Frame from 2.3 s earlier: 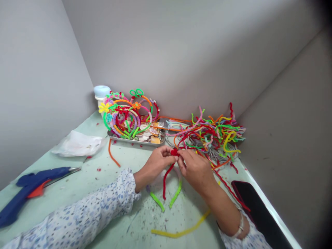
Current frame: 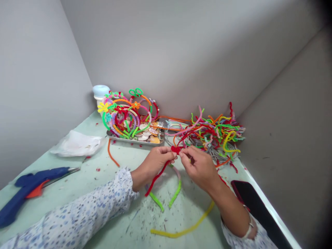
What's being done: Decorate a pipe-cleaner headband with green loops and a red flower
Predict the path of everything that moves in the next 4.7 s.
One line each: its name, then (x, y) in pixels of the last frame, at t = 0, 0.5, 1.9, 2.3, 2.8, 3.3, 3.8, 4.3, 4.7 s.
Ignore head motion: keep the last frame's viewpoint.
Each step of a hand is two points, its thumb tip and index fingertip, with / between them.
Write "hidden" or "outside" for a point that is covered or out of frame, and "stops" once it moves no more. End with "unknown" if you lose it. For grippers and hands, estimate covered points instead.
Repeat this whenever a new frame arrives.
red pipe-cleaner flower: (175, 151) (177, 151) (176, 153) (176, 154) (177, 159) (176, 153) (173, 153) (170, 152) (171, 156)
left hand: (177, 155)/(176, 158) (177, 154)/(178, 155) (180, 157)/(180, 159) (181, 157)/(180, 159) (181, 162)/(182, 165) (179, 157)/(178, 160) (176, 156)/(175, 158) (172, 154)/(171, 157) (174, 158)/(173, 161)
right hand: (182, 154)/(180, 156) (183, 153)/(181, 157) (183, 152)/(181, 155) (181, 152)/(180, 155) (180, 156)/(178, 158) (182, 151)/(177, 150) (178, 152)/(177, 153) (174, 154)/(174, 155) (177, 153)/(175, 156)

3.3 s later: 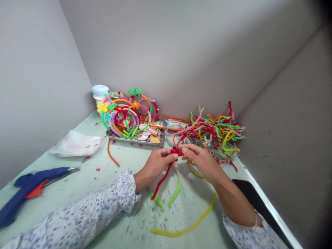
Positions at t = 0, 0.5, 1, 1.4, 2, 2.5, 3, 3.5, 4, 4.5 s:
red pipe-cleaner flower: (175, 153) (172, 152) (170, 152) (171, 155) (170, 153) (169, 151) (172, 153) (171, 153) (169, 152) (169, 151)
left hand: (179, 156)/(178, 160) (176, 155)/(175, 158) (171, 154)/(171, 157) (173, 157)/(172, 161) (172, 156)/(170, 160) (171, 152)/(170, 152) (172, 154)/(172, 153) (172, 153)/(170, 154) (171, 151)/(169, 152) (169, 150)/(168, 151)
right hand: (182, 151)/(177, 150) (178, 152)/(177, 152) (174, 153)/(174, 155) (176, 153)/(175, 155) (175, 155)/(174, 156) (171, 157)/(171, 158) (171, 161)/(173, 165) (173, 161)/(174, 165) (173, 158)/(172, 162) (176, 158)/(173, 156)

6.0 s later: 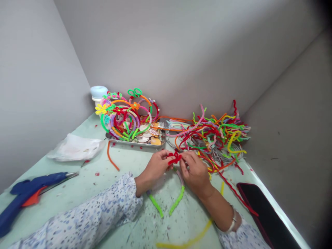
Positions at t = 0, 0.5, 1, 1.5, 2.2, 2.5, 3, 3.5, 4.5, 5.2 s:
left hand: (177, 158)/(175, 160) (176, 153)/(175, 160) (178, 160)/(177, 160) (176, 160)/(176, 159) (177, 161)/(175, 159) (177, 161)/(175, 160) (173, 160)/(173, 161) (175, 162)/(174, 161) (178, 162)/(176, 161) (179, 165)/(177, 164)
right hand: (182, 160)/(178, 156) (181, 162)/(175, 157) (181, 161)/(178, 159) (180, 158)/(179, 162) (180, 157)/(179, 161) (180, 157)/(178, 159) (184, 163)/(179, 158) (181, 161)/(180, 163) (182, 161)/(183, 165) (183, 161)/(184, 165)

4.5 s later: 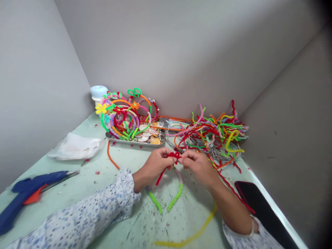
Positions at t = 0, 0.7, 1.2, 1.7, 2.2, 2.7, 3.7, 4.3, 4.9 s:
left hand: (176, 161)/(175, 161) (178, 164)/(176, 163) (181, 165)/(180, 164) (179, 163)/(179, 163) (174, 152)/(173, 152) (175, 155)/(172, 154) (172, 154)/(172, 155) (175, 159)/(173, 162) (175, 155)/(176, 155)
right hand: (181, 160)/(182, 164) (182, 160)/(182, 164) (185, 159)/(186, 165) (182, 158)/(181, 161) (177, 164)/(170, 161) (177, 165)/(169, 161) (183, 159)/(179, 155) (179, 158)/(178, 159) (182, 156)/(181, 157)

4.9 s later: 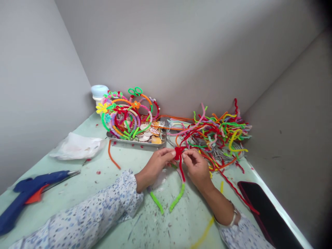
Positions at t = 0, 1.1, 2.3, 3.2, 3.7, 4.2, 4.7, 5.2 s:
left hand: (178, 154)/(178, 155) (177, 155)/(173, 151) (177, 157)/(175, 160) (175, 156)/(173, 159) (175, 157)/(174, 160) (175, 158)/(173, 161) (176, 159)/(174, 162) (176, 160)/(174, 164)
right hand: (184, 155)/(183, 156) (179, 158)/(179, 163) (181, 158)/(180, 160) (180, 164)/(177, 160) (182, 158)/(181, 160) (181, 161)/(176, 157) (180, 159)/(177, 158) (181, 160)/(179, 162)

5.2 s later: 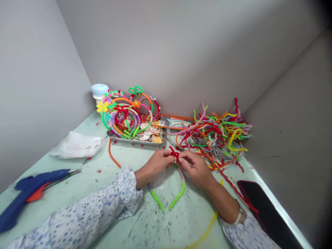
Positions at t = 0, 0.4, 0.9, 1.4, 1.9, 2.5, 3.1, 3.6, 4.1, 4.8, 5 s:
left hand: (176, 159)/(174, 163) (178, 155)/(175, 162) (175, 158)/(175, 158) (177, 156)/(175, 158) (179, 158)/(175, 162) (176, 157)/(176, 158) (174, 158)/(173, 159) (176, 158)/(175, 160) stops
right hand: (181, 159)/(179, 161) (182, 160)/(177, 159) (180, 158)/(178, 158) (180, 157)/(180, 157) (181, 159)/(180, 157) (182, 159)/(180, 157) (184, 164)/(175, 159) (182, 161)/(180, 161) (181, 158)/(180, 160) (183, 156)/(181, 152) (182, 160)/(179, 157)

